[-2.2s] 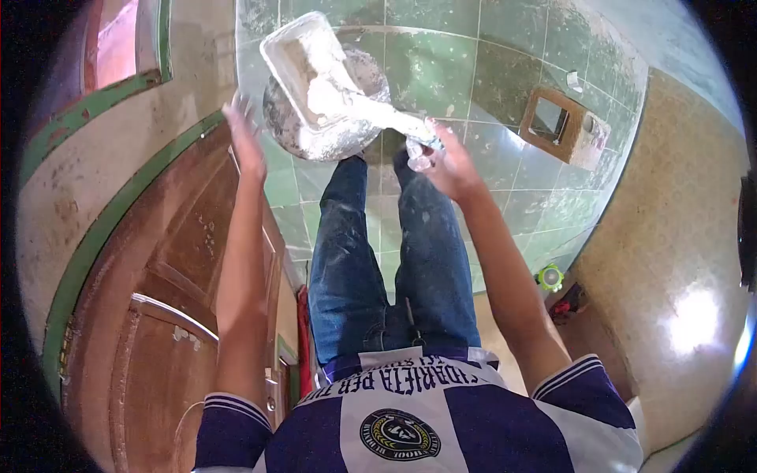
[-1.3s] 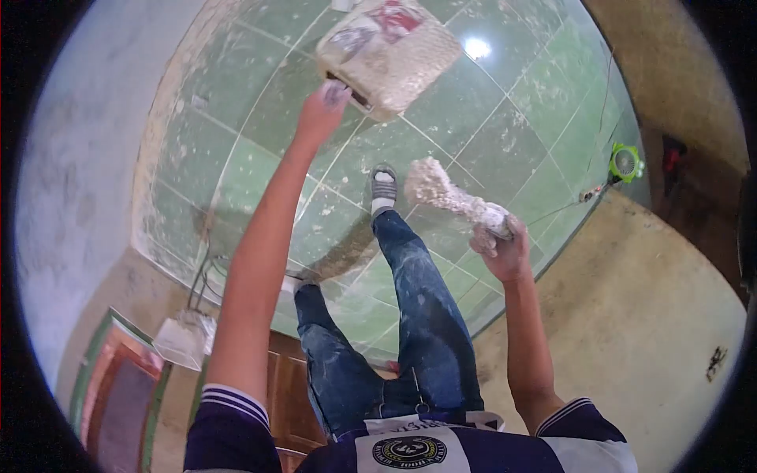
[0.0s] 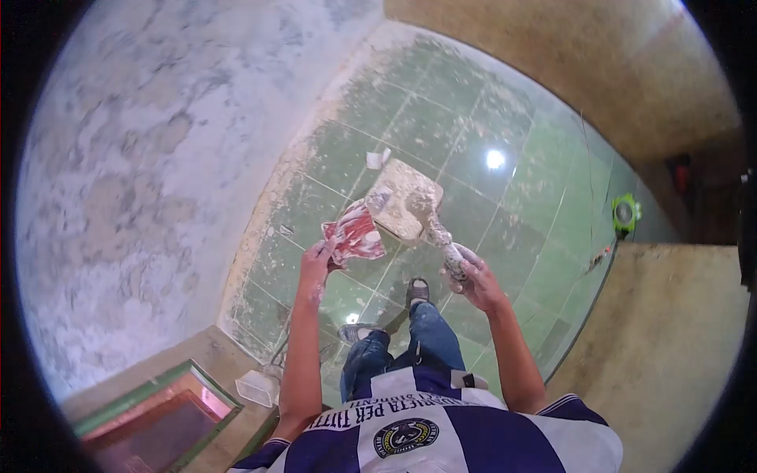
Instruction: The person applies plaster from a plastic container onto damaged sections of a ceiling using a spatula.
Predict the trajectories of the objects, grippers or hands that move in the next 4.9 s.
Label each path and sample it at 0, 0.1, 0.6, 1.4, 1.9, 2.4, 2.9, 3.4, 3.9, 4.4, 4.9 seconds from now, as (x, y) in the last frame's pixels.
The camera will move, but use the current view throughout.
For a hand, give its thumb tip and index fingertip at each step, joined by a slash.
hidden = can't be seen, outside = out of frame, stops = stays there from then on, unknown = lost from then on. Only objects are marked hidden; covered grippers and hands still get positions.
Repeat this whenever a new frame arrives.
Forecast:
metal spatula with plaster-covered handle: (440, 236) (424, 260) (217, 394) (186, 373) (207, 363) (193, 343) (190, 389) (195, 394) (192, 383) stops
red plastic scraper: (354, 235) (324, 258) (200, 384) (184, 387) (182, 387) (167, 390) (180, 381) stops
left hand: (334, 238)/(341, 243) (297, 266)/(307, 268) (179, 394)/(186, 396) (165, 402)/(166, 400) (164, 400)/(167, 402) (163, 411)/(167, 404) (183, 403)/(182, 393) stops
right hand: (464, 259)/(450, 244) (451, 281)/(435, 257) (227, 404)/(227, 388) (202, 384)/(190, 358) (207, 354)/(214, 359) (202, 349)/(211, 349) (208, 403)/(199, 381) (208, 403)/(200, 383) (209, 399)/(204, 373) (201, 406)/(196, 382) (205, 405)/(203, 380)

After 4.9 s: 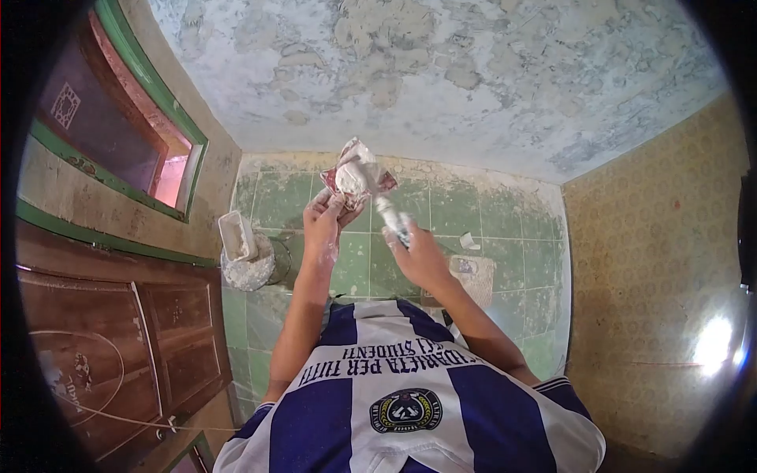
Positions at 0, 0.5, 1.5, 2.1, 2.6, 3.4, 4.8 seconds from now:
metal spatula with plaster-covered handle: (383, 206) (336, 184) (427, 66) (431, 57) (429, 57) (427, 53) (424, 52)
red plastic scraper: (355, 177) (315, 158) (415, 49) (418, 41) (414, 41) (411, 39) (404, 34)
left hand: (341, 196)/(349, 189) (303, 171)/(311, 164) (409, 56)/(409, 53) (415, 49)/(413, 47) (411, 49)/(409, 47) (407, 47)/(405, 46) (399, 46)/(393, 42)
right hand: (388, 233)/(400, 220) (342, 203)/(360, 194) (435, 79)/(438, 74) (440, 67)/(442, 64) (437, 69)/(439, 65) (435, 62)/(436, 60) (438, 45)/(439, 57)

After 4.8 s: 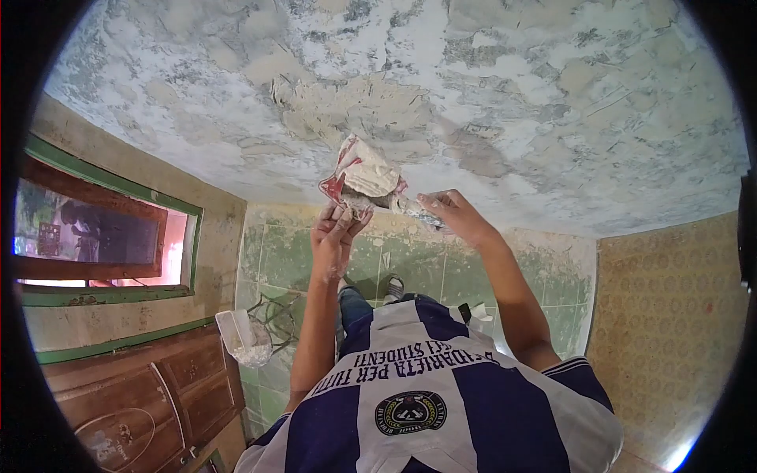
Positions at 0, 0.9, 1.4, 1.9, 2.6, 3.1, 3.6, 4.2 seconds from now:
metal spatula with plaster-covered handle: (399, 205) (406, 194) (416, 216) (410, 204) (435, 222) (437, 187) (454, 189) (416, 203)
red plastic scraper: (361, 175) (361, 212) (354, 224) (361, 217) (348, 206) (378, 210) (343, 189) (324, 181)
left hand: (347, 214)/(344, 193) (331, 227)/(339, 205) (320, 235)/(336, 217) (327, 222)/(343, 204) (319, 221)/(332, 200) (350, 219)/(363, 203) (315, 210)/(325, 194) (298, 199)/(308, 184)
right hand: (422, 197)/(429, 201) (432, 193)/(433, 188) (446, 233)/(440, 216) (431, 226)/(432, 210) (453, 221)/(449, 229) (440, 213)/(447, 186) (461, 212)/(469, 196) (425, 220)/(429, 203)

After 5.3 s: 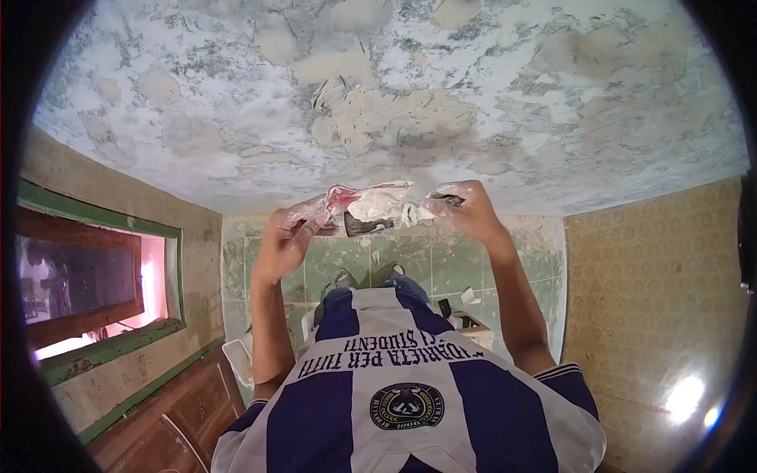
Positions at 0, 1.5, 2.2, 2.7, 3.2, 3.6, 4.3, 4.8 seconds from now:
metal spatula with plaster-covered handle: (408, 214) (393, 203) (409, 205) (384, 234) (397, 195) (404, 188) (434, 166) (451, 183)
red plastic scraper: (358, 201) (331, 200) (296, 202) (303, 203) (304, 202) (309, 191) (311, 186) (333, 182)
left hand: (322, 215)/(334, 195) (292, 205)/(306, 188) (259, 213)/(267, 199) (266, 214)/(273, 200) (270, 213)/(277, 199) (280, 211)/(287, 196) (284, 213)/(286, 195) (306, 204)/(307, 189)
right hand: (425, 204)/(430, 202) (410, 222)/(407, 205) (418, 224)/(416, 199) (409, 228)/(414, 220) (423, 207)/(417, 194) (441, 201)/(427, 187) (442, 198)/(434, 176) (451, 201)/(441, 191)

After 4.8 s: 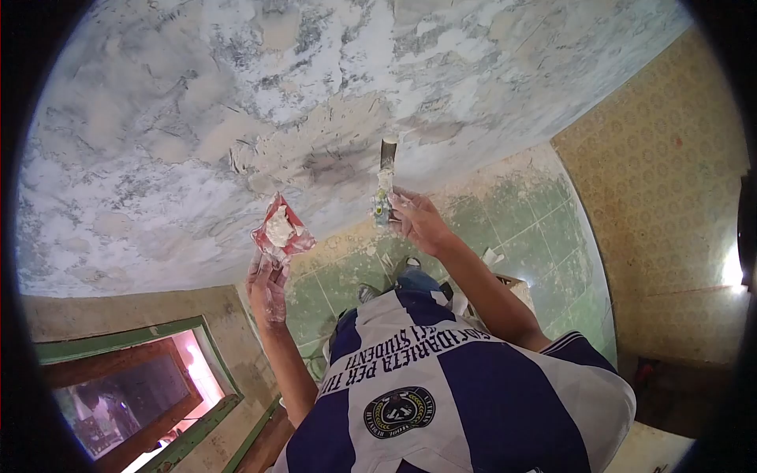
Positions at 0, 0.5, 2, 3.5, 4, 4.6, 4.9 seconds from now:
metal spatula with plaster-covered handle: (384, 180) (358, 183) (356, 155) (334, 223) (315, 241) (347, 280) (342, 259)
red plastic scraper: (282, 231) (282, 237) (289, 229) (279, 247) (261, 264) (258, 266) (273, 278)
left hand: (266, 262)/(264, 247) (270, 268)/(267, 254) (279, 258)/(277, 248) (256, 269)/(260, 255) (238, 288)/(243, 272) (239, 293)/(237, 276) (246, 298)/(244, 281)
right hand: (391, 198)/(380, 192) (366, 192)/(358, 193) (367, 142)/(354, 157) (358, 235)/(338, 214) (346, 249)/(330, 225) (360, 268)/(359, 259) (353, 249)/(361, 247)

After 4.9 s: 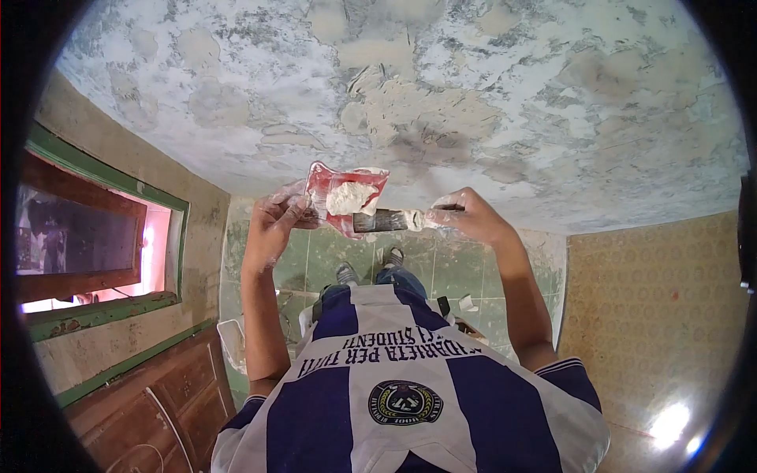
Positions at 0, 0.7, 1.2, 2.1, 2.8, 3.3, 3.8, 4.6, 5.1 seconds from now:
metal spatula with plaster-covered handle: (410, 220) (438, 185) (416, 179) (390, 137) (348, 114) (342, 111) (344, 111) (346, 111) (346, 118)
red plastic scraper: (344, 197) (346, 192) (341, 174) (319, 190) (247, 156) (239, 149) (234, 143) stops
left hand: (305, 199)/(310, 183) (311, 195)/(316, 179) (310, 189)/(316, 178) (297, 211)/(299, 201) (222, 160)/(229, 154) (213, 146)/(223, 140) (211, 140)/(221, 135) stops
right hand: (429, 217)/(430, 219) (456, 187)/(456, 186) (449, 193)/(426, 192) (411, 153)/(386, 150) (321, 128)/(339, 120) (320, 121)/(335, 121) (319, 118)/(336, 121) (318, 119)/(340, 120) (320, 127)/(342, 129)

